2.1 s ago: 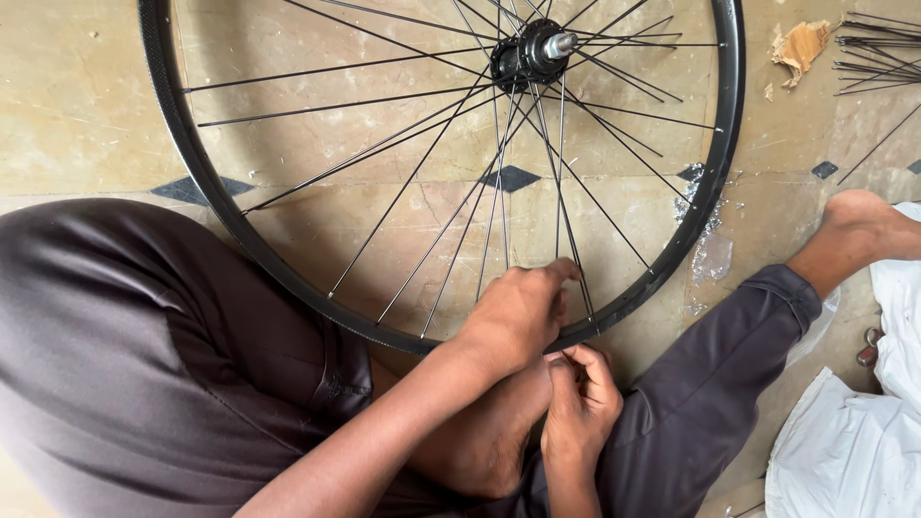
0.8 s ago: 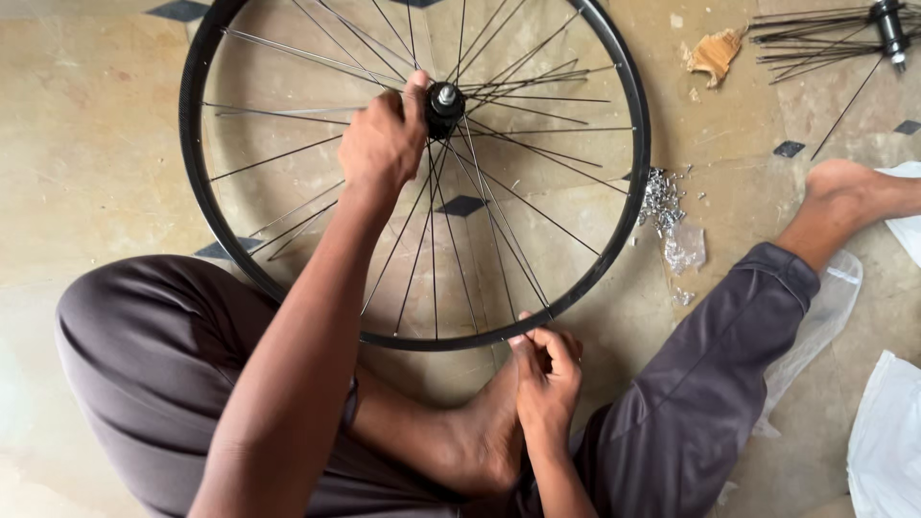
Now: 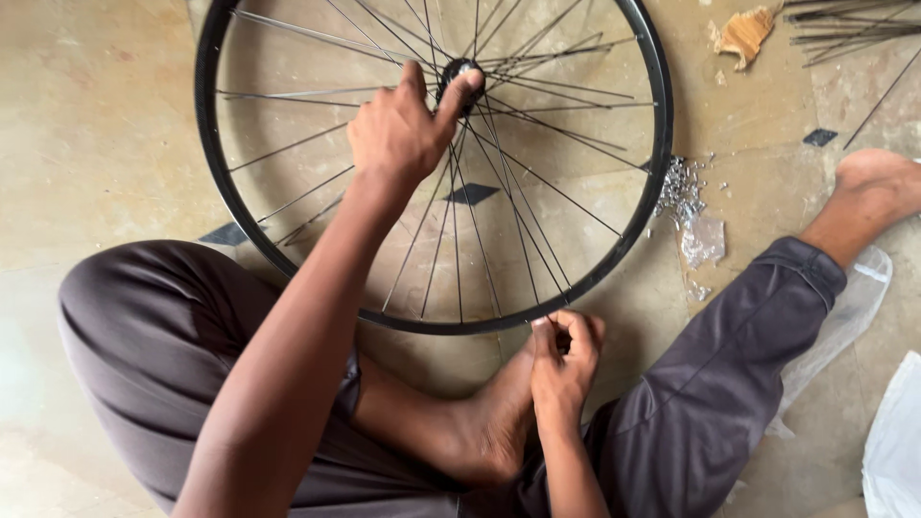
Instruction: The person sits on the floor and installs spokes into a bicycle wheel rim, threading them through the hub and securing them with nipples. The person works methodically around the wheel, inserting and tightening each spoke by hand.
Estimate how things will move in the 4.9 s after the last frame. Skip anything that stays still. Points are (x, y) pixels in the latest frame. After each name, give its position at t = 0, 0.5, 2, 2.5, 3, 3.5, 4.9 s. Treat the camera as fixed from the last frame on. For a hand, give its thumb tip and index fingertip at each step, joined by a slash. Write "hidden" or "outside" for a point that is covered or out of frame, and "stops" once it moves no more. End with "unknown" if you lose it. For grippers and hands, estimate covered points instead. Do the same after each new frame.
black spoked bicycle wheel: (459, 89) (458, 97) (464, 94) (464, 95) (456, 94) (491, 146) (458, 121)
left hand: (470, 78)/(415, 92) (432, 327)/(422, 300) (521, 330)/(531, 304) (534, 328)/(535, 298) (435, 154)/(425, 153) (503, 185)/(519, 133) (461, 115)/(468, 81)
right hand: (540, 322)/(547, 323) (564, 330)/(573, 328) (563, 308)/(563, 295) (559, 308)/(557, 298) (646, 215)/(640, 206) outside outside

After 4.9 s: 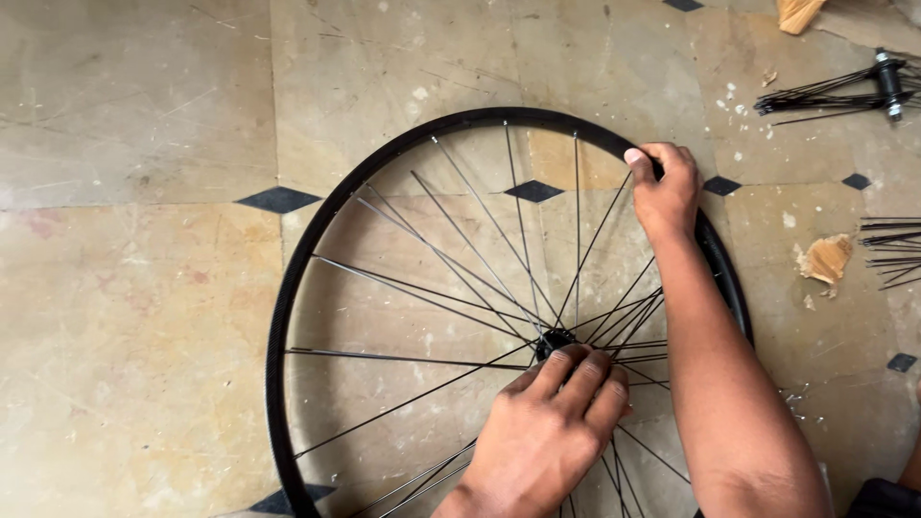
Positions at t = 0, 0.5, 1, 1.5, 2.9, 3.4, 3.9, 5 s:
black spoked bicycle wheel: (555, 353) (568, 346) (576, 345) (555, 357) (544, 327) (539, 326) (540, 326) (559, 361)
left hand: (602, 411)/(613, 373) (599, 396)/(617, 352) (590, 388)/(614, 340) (597, 376)/(616, 334) outside outside outside outside
right hand: (630, 151)/(644, 149) (645, 147)/(656, 140) (632, 115)/(636, 109) (787, 225)/(790, 241) outside outside outside outside

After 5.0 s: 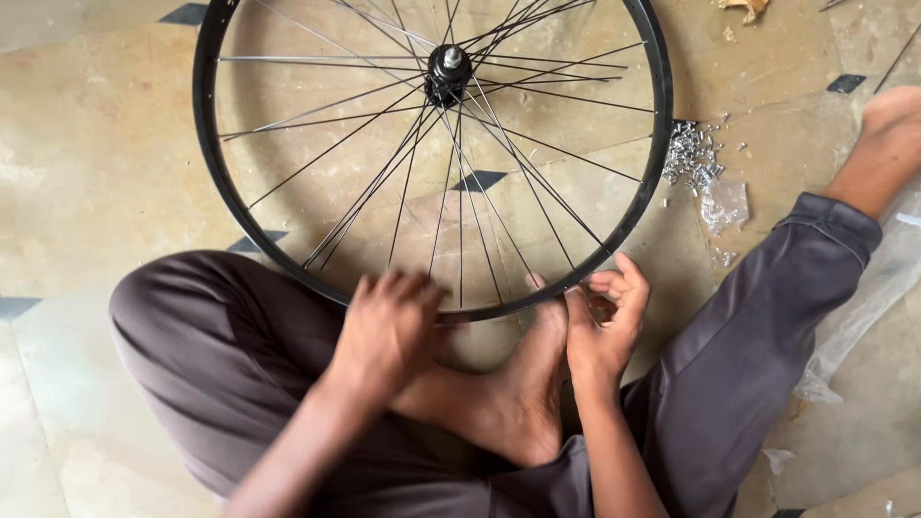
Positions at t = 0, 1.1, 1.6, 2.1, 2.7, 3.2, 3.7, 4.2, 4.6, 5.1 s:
black spoked bicycle wheel: (446, 76) (450, 74) (450, 72) (448, 73) (446, 74) (448, 73) (446, 73) (449, 73) (434, 81) (422, 72)
left hand: (456, 317)/(452, 280) (419, 321)/(423, 294) (416, 320)/(424, 279) (437, 333)/(436, 262) (553, 281)/(589, 252) (570, 259)/(585, 244) (549, 255)/(604, 211) (561, 263)/(604, 227) (562, 271)/(573, 235) (521, 260)/(519, 240)
right hand: (576, 286)/(619, 256) (574, 284)/(610, 257) (577, 285)/(612, 260) (580, 282)/(617, 256) (580, 285)/(622, 255) (573, 282)/(584, 271) (575, 280)/(580, 272) (578, 280)/(575, 274) (579, 292)/(585, 281) (665, 207)/(666, 203)

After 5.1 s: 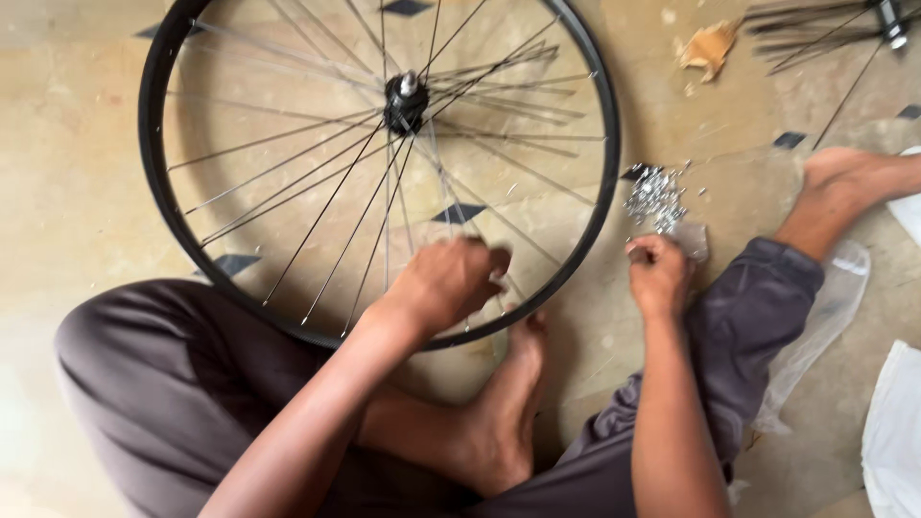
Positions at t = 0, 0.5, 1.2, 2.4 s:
left hand: (498, 292)/(495, 272) (530, 295)/(536, 293) (538, 296)/(539, 277) (519, 296)/(523, 306)
right hand: (632, 243)/(633, 239) (618, 289)/(618, 250) (605, 340)/(553, 296) (602, 352)/(583, 282)

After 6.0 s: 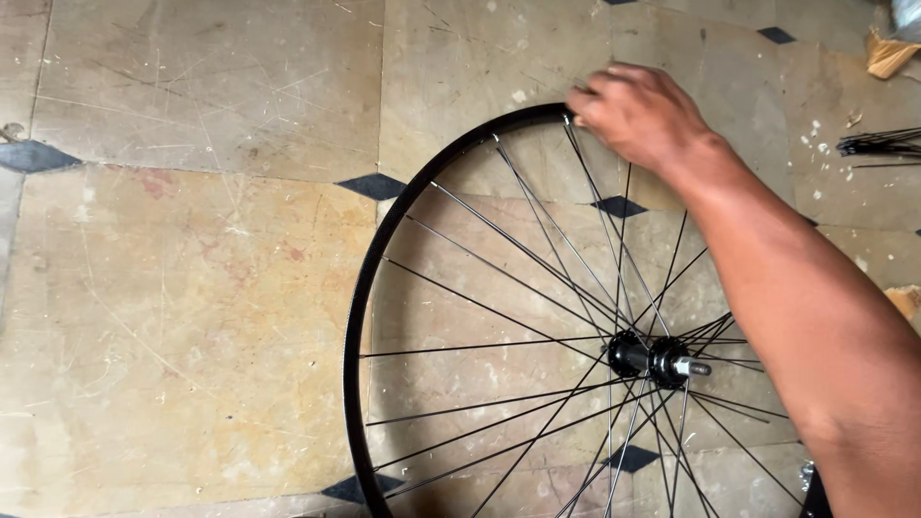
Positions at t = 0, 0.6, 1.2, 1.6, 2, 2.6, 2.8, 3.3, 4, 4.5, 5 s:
black spoked bicycle wheel: (645, 358) (619, 317) (618, 315) (612, 307) (615, 312) (615, 316) (615, 317) (617, 317) (616, 313) (610, 309) (611, 319)
right hand: (589, 119)/(578, 102) outside outside outside outside outside outside outside outside outside outside

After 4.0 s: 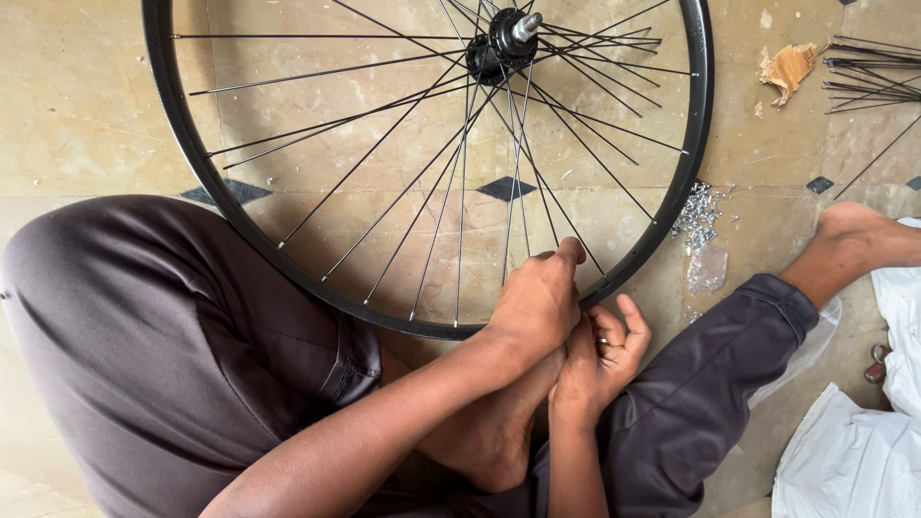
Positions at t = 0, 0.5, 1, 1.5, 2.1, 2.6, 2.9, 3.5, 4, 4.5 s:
black spoked bicycle wheel: (501, 48) (496, 46) (488, 40) (490, 49) (495, 63) (491, 61) (486, 57) (483, 58) (494, 61) (498, 62)
left hand: (565, 290)/(574, 256) (563, 293)/(575, 262) (555, 279)/(563, 258) (550, 289)/(572, 271) (550, 298)/(566, 284) (551, 303)/(557, 280) (547, 298)/(554, 273) (539, 298)/(550, 277) (547, 294)/(559, 278) (552, 298)/(564, 283)
right hand: (578, 316)/(621, 299) (572, 315)/(613, 292) (557, 307)/(614, 284) (550, 317)/(606, 295) (544, 327)/(603, 305) (538, 320)/(598, 302) (532, 297)/(585, 290) (531, 305)/(585, 287) (540, 327)/(603, 305) (546, 329)/(607, 307)

